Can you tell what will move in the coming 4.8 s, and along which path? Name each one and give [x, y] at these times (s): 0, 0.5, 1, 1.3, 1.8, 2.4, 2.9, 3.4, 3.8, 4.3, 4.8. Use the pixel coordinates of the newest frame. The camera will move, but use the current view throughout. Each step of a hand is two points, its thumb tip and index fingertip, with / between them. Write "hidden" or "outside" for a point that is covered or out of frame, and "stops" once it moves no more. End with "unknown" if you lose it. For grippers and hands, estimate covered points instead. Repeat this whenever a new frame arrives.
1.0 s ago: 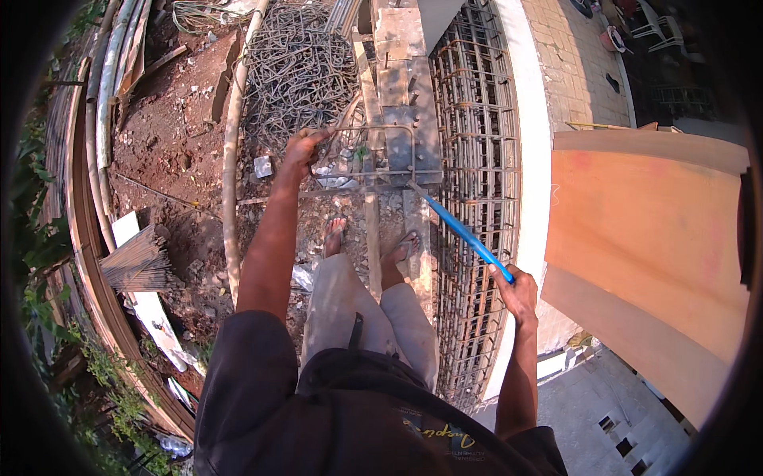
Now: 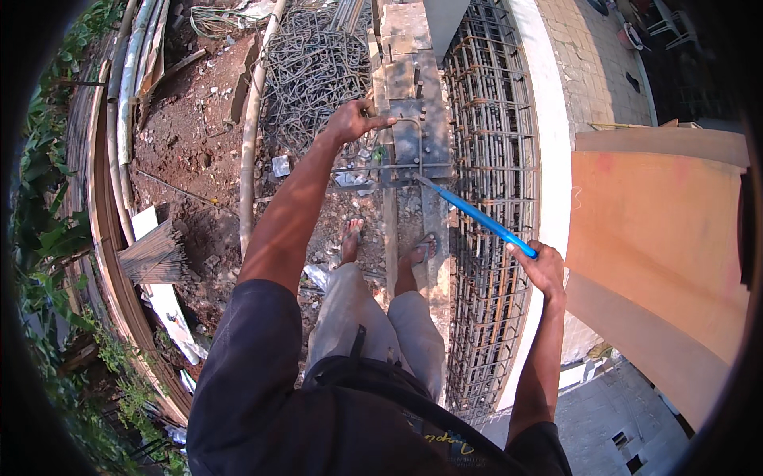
blue-handled rebar bending lever: [480, 218] [478, 219] [431, 233] [438, 239] [430, 236] [395, 234] [320, 212] [353, 213] [337, 208] [400, 260] [426, 293]
rectangular bent rebar stirrup: [376, 144] [372, 143] [377, 142] [381, 145] [375, 143] [370, 138] [361, 140] [374, 141] [378, 143] [370, 161] [390, 121]
left hand: [392, 122]/[367, 125] [383, 119]/[358, 123] [389, 116]/[370, 120] [395, 125]/[370, 121] [391, 120]/[367, 127] [384, 116]/[366, 123] [372, 106]/[358, 119] [388, 116]/[367, 126] [388, 119]/[367, 131] [379, 147]/[359, 158] [373, 161]/[380, 135]
right hand: [511, 248]/[526, 261] [505, 247]/[523, 261] [440, 277]/[447, 302] [445, 288]/[453, 301] [439, 287]/[446, 301] [408, 292]/[412, 294] [317, 254]/[314, 256] [318, 262]/[317, 281] [292, 243]/[288, 261] [387, 304]/[389, 314] [391, 315]/[389, 326]

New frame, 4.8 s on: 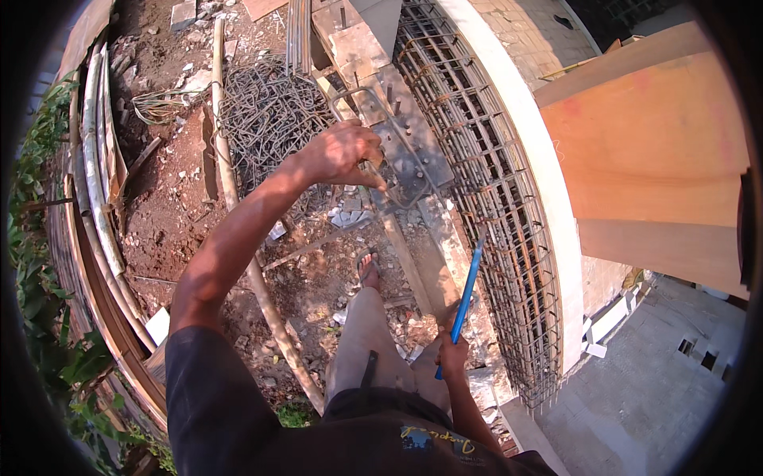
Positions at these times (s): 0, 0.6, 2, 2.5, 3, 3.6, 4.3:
blue-handled rebar bending lever: [466, 295] [472, 284] [489, 208] [474, 222] [461, 242] [435, 252] [349, 260]
rectangular bent rebar stirrup: [381, 146] [382, 141] [378, 145] [358, 149] [365, 147] [359, 153] [345, 153]
left hand: [381, 191]/[376, 163] [343, 91]/[326, 96] [347, 91]/[341, 109] [343, 82]/[335, 97] [346, 86]/[336, 104] [333, 86]/[338, 101] [333, 86]/[331, 94]
right hand: [442, 329]/[444, 340] [440, 329]/[444, 339] [529, 219]/[545, 223] [505, 239]/[525, 248] [485, 272]/[496, 281] [470, 293]/[481, 295] [356, 291]/[359, 298]

